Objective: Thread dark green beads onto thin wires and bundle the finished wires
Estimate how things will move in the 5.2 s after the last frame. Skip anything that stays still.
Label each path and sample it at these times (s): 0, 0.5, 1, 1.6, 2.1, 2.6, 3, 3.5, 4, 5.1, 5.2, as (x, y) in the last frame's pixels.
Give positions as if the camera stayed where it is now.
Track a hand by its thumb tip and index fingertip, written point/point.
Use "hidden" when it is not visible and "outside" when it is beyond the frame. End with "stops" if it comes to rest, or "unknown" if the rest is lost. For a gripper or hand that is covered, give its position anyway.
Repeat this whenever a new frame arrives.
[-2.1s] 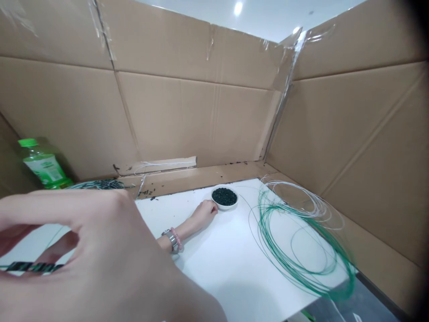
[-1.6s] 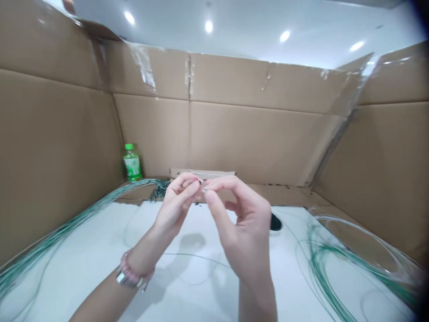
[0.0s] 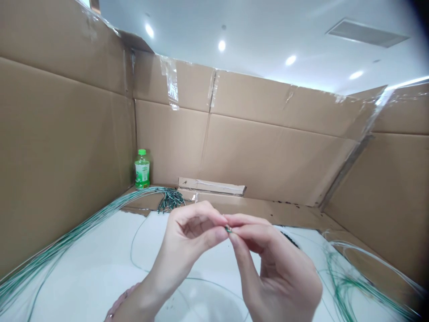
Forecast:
thin green and white wire pair with dark beads: (232, 232) (231, 230) (231, 230) (231, 227) (230, 226) (241, 245) (242, 258) (234, 245) (228, 245) (216, 263) (216, 264)
left hand: (227, 228)/(225, 224) (232, 232)/(230, 231) (231, 226)/(232, 231) (232, 228)/(228, 225) (228, 220)/(229, 227) (221, 228)/(225, 233) (223, 224)/(227, 231) (216, 211)/(217, 222) (220, 209)/(220, 221) (231, 205)/(233, 229) (232, 205)/(233, 229)
right hand: (234, 235)/(230, 243) (231, 227)/(229, 242) (228, 227)/(229, 241) (231, 226)/(229, 230) (234, 228)/(230, 237) (238, 231)/(232, 240) (233, 231)/(229, 232) (230, 215)/(226, 222) (222, 221)/(225, 231) (230, 209)/(230, 214) (231, 208)/(230, 214)

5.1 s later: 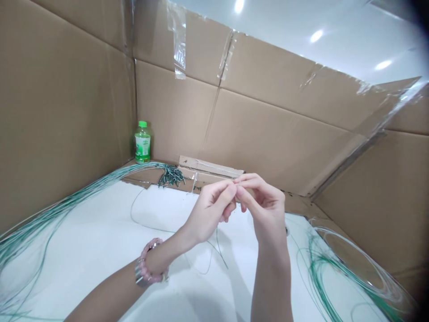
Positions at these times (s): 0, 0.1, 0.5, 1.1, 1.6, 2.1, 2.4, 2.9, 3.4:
thin green and white wire pair with dark beads: (218, 233) (218, 233) (218, 235) (241, 188) (242, 187) (238, 189) (236, 185) (232, 195) (233, 189)
left hand: (239, 182)/(236, 205) (239, 183)/(237, 205) (236, 183)/(237, 205) (244, 189)/(249, 199) (241, 188)/(245, 205) (238, 186)/(240, 204) (236, 181)/(232, 200) (238, 185)/(244, 195) (232, 182)/(239, 199)
right hand: (236, 187)/(235, 191) (237, 185)/(236, 191) (238, 182)/(235, 186) (248, 176)/(244, 185) (249, 176)/(243, 187) (242, 179)/(234, 185) (243, 181)/(236, 183) (234, 187)/(235, 188) (234, 184)/(234, 182)

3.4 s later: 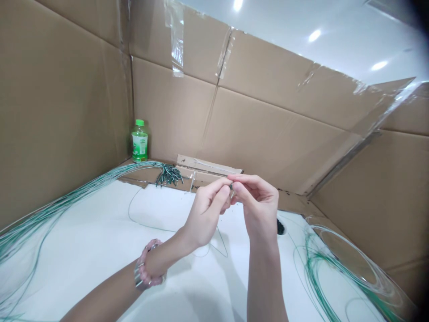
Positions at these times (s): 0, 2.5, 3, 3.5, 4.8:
thin green and white wire pair with dark beads: (231, 188) (115, 147) (118, 157) (120, 167) hidden
left hand: (229, 182)/(237, 198) (3, 222)/(7, 230) (2, 221)/(10, 212) (30, 230)/(22, 224) (326, 298)/(319, 292)
right hand: (232, 183)/(232, 181) (171, 139)/(174, 137) (174, 143)/(176, 141) (168, 160)/(170, 158) (370, 270)/(367, 265)

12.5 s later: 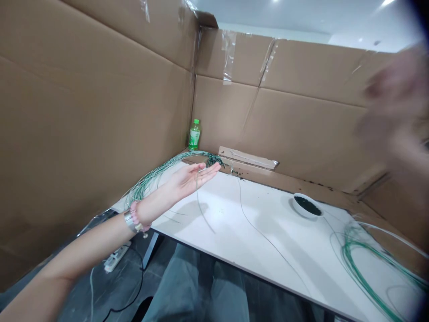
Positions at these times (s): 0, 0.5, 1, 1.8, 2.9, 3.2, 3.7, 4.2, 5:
thin green and white wire pair: (243, 207) (205, 204) (208, 205) (226, 172) (236, 196) (235, 195) (225, 191) stops

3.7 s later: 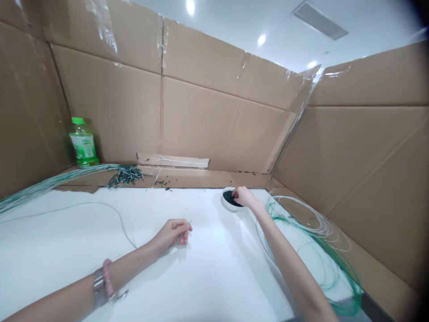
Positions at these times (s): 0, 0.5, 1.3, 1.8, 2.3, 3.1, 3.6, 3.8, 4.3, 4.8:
right hand: (228, 198)/(230, 193) (229, 196)/(231, 193) (208, 213)/(209, 213) (209, 212)/(210, 212) stops

